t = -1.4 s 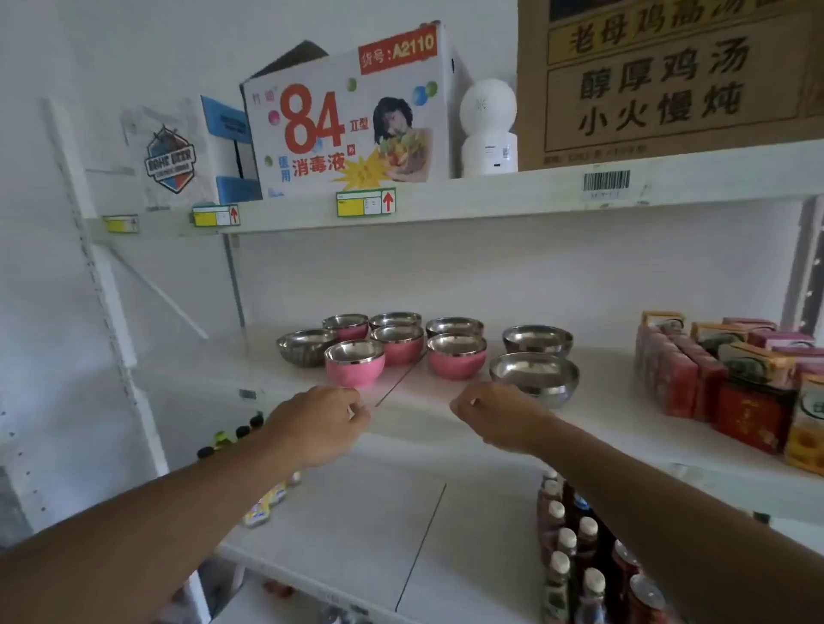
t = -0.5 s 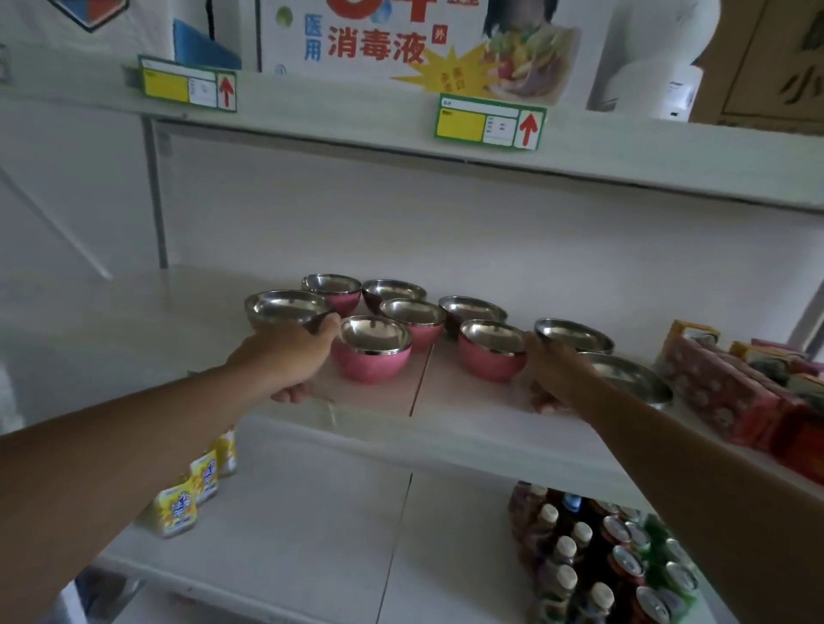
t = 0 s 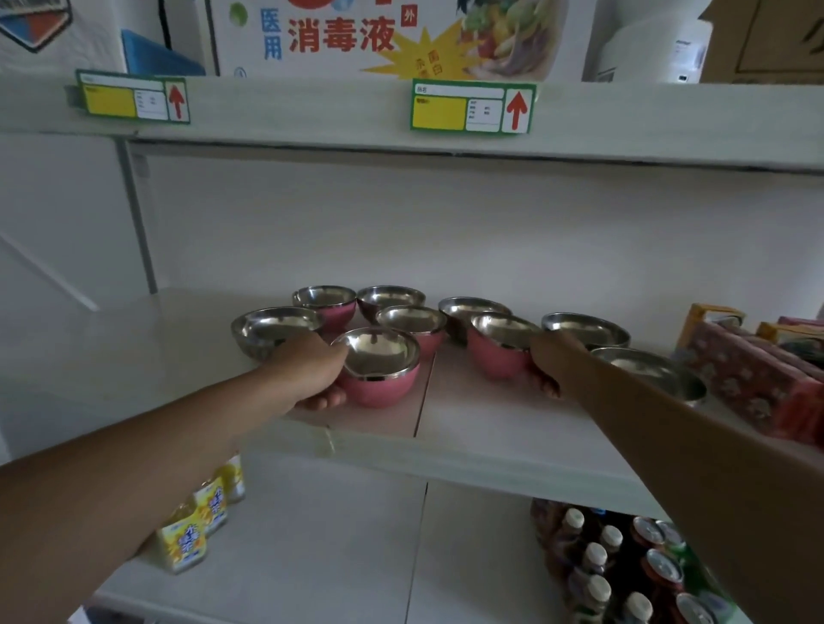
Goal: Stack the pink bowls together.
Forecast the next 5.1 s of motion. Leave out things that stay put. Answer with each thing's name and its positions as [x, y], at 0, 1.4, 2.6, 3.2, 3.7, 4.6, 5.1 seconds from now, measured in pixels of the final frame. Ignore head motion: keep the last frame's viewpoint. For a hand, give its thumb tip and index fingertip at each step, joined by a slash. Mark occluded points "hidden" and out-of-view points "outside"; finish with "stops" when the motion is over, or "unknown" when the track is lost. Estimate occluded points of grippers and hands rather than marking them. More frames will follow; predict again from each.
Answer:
pink bowl with steel lining: [379, 367] [495, 393] stops
pink bowl with steel lining: [502, 345] [495, 363] stops
pink bowl with steel lining: [413, 328] [413, 328] [421, 292] [501, 332] [492, 331] stops
left hand: [340, 340]/[337, 381] [386, 323]/[374, 376] [381, 288]/[385, 310] [456, 309]/[449, 325] [388, 337]/[373, 362] [355, 395]/[343, 378] [277, 383]/[280, 387]
right hand: [537, 347]/[530, 368] [533, 320]/[545, 369] [533, 309]/[519, 311] [564, 317]/[541, 319] [572, 365]/[559, 364] [448, 412]/[433, 405] [362, 352]/[364, 359]

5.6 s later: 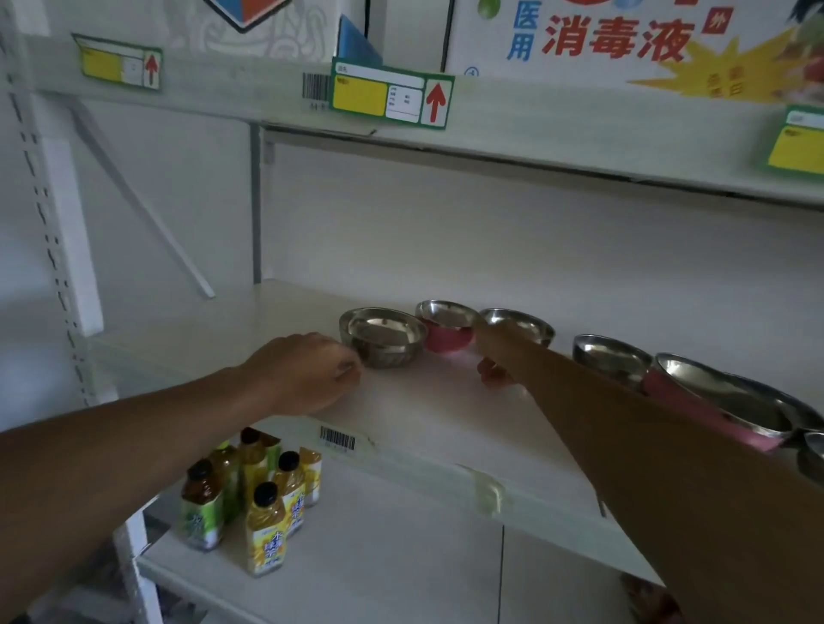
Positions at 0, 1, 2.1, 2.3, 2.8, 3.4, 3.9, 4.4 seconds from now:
pink bowl with steel lining: [710, 482] [710, 482] [710, 482] [710, 482] [710, 482] [710, 482] [710, 482] [693, 474]
pink bowl with steel lining: [447, 324] [496, 382] outside outside [754, 357] [730, 376] [730, 376] [723, 371]
left hand: [355, 364]/[352, 381] [403, 398]/[374, 418] [603, 486]/[589, 506] [570, 453]/[563, 482] [547, 427]/[531, 443] [625, 453]/[583, 423] [703, 497]/[615, 423] [708, 498]/[633, 426]
right hand: [478, 319]/[481, 345] [522, 387]/[519, 398] outside outside [810, 376]/[817, 403] [820, 402]/[796, 429] [744, 516]/[724, 445] [741, 512]/[706, 458]

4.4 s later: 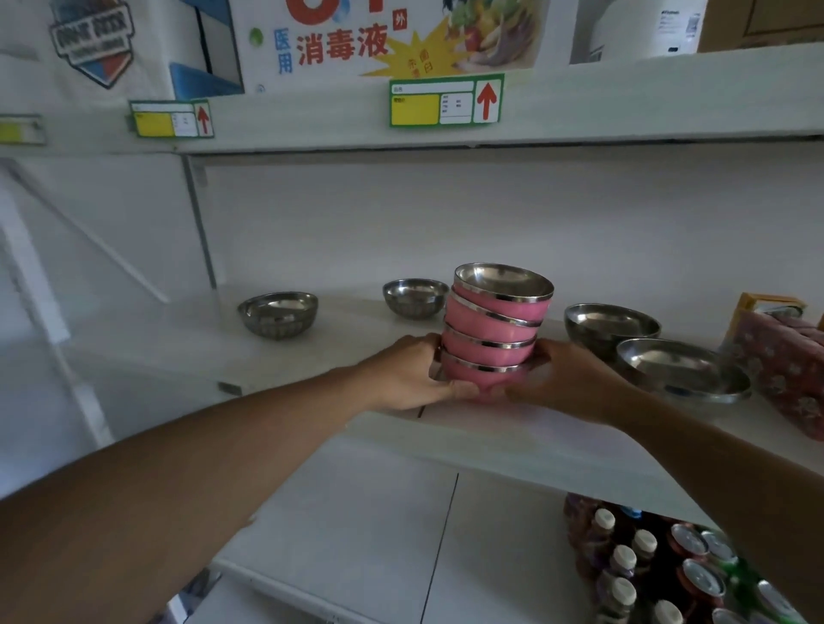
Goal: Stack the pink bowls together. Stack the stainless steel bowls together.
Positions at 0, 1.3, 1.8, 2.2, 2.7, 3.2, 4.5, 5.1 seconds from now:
pink bowl with steel lining: [483, 376] [290, 360] stops
pink bowl with steel lining: [488, 349] [287, 335] stops
pink bowl with steel lining: [492, 322] [285, 310] stops
pink bowl with steel lining: [502, 291] [289, 281] stops
stainless steel bowl: [609, 327] [609, 327] [609, 327] [609, 327] [609, 327] [609, 327] [616, 328] [590, 365]
stainless steel bowl: [681, 372] [681, 372] [681, 372] [681, 372] [681, 372] [681, 372] [713, 393] [736, 308]
left hand: [484, 390]/[464, 351] [277, 367]/[285, 335] [260, 379]/[269, 351] [281, 420]/[263, 372] [521, 458]/[482, 404] [529, 456]/[501, 413] [586, 314]/[574, 341] [538, 342]/[538, 374]
right hand: [495, 394]/[504, 365] [281, 367]/[312, 346] [325, 372]/[357, 339] [451, 384]/[461, 364] [678, 456]/[664, 425] [784, 438]/[779, 457] [774, 375]/[768, 338] [783, 312]/[765, 312]

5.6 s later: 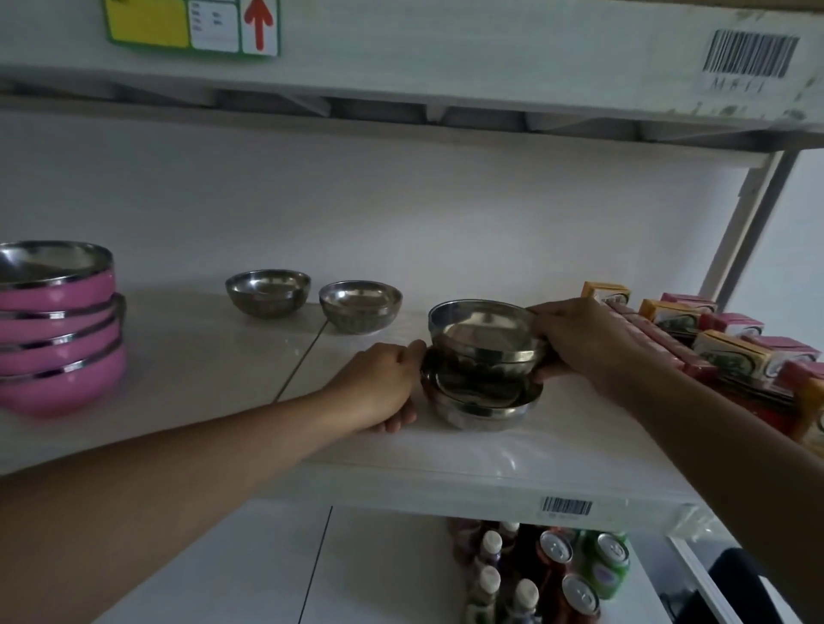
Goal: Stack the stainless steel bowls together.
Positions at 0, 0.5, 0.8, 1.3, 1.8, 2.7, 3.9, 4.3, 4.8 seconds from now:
stainless steel bowl: [268, 292] [268, 292] [268, 292] [268, 292] [268, 292] [268, 292] [260, 278] [240, 322] [229, 374]
stainless steel bowl: [360, 305] [360, 305] [360, 305] [360, 305] [360, 305] [360, 305] [340, 277] [324, 300] [343, 383]
stainless steel bowl: [487, 337] [467, 359] [482, 355] stops
left hand: [416, 340]/[423, 378] [398, 340]/[403, 370] [385, 340]/[381, 370] [327, 388]/[313, 366] [135, 541]/[157, 484] [230, 311]/[214, 335] [233, 277]/[240, 279] [213, 324]/[226, 320] [178, 400]/[199, 382]
right hand: [534, 334]/[510, 334] [519, 343]/[523, 369] [534, 327]/[518, 350] [536, 393]/[540, 421] [287, 473]/[296, 447] [362, 319]/[383, 306] [377, 278]/[373, 283] [369, 301]/[362, 301] [398, 369]/[401, 372]

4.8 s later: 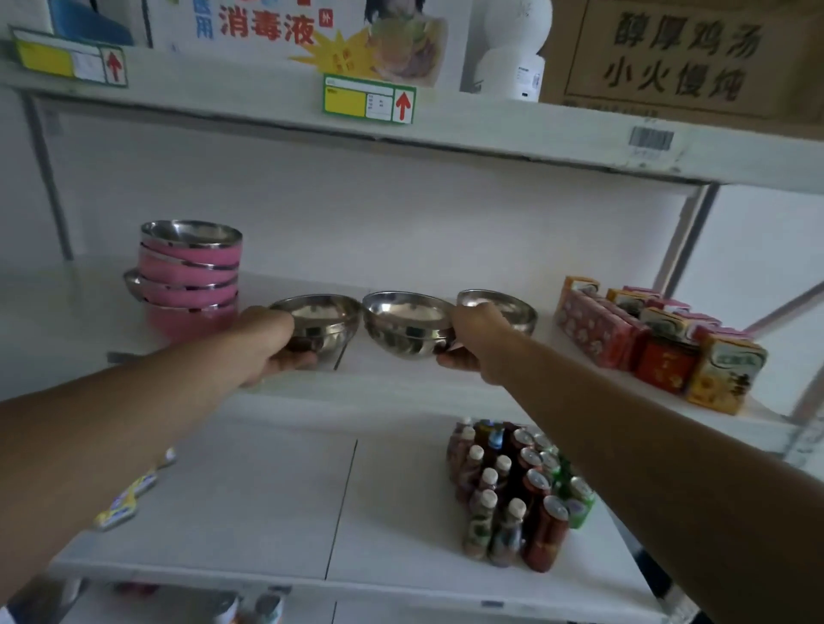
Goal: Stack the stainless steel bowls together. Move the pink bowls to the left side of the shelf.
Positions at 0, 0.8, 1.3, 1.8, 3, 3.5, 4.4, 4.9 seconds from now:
stainless steel bowl: [317, 323] [483, 275] [497, 301] [492, 308] stops
stainless steel bowl: [409, 323] [604, 325] [606, 305] [522, 269] [496, 289] stops
left hand: [284, 337]/[292, 329] [442, 266]/[449, 274] [465, 281]/[461, 296] [419, 269]/[410, 304] [386, 343]/[368, 330] [268, 361]/[251, 353] [58, 314]/[54, 317] [99, 279]/[95, 281]
right hand: [446, 315]/[444, 321] [639, 311]/[628, 319] [642, 305]/[630, 315] [551, 268]/[545, 275] [509, 327]/[507, 309] [391, 355]/[388, 340] [263, 317]/[260, 316] [267, 297]/[265, 295]

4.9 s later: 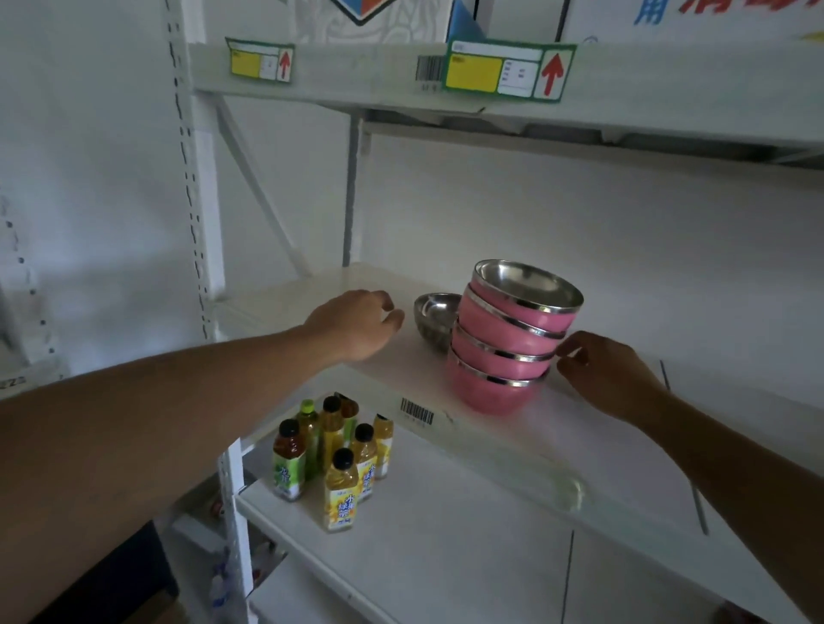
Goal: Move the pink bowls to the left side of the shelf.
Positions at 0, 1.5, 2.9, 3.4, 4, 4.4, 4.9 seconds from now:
stainless steel bowl: [436, 320] [434, 313] [476, 553] outside outside outside outside
left hand: [401, 310]/[390, 307] [404, 305]/[407, 309] [383, 494]/[397, 494] [771, 508]/[769, 495] outside outside outside
right hand: [560, 361]/[557, 357] [573, 357]/[565, 362] [687, 540]/[665, 509] outside outside outside outside

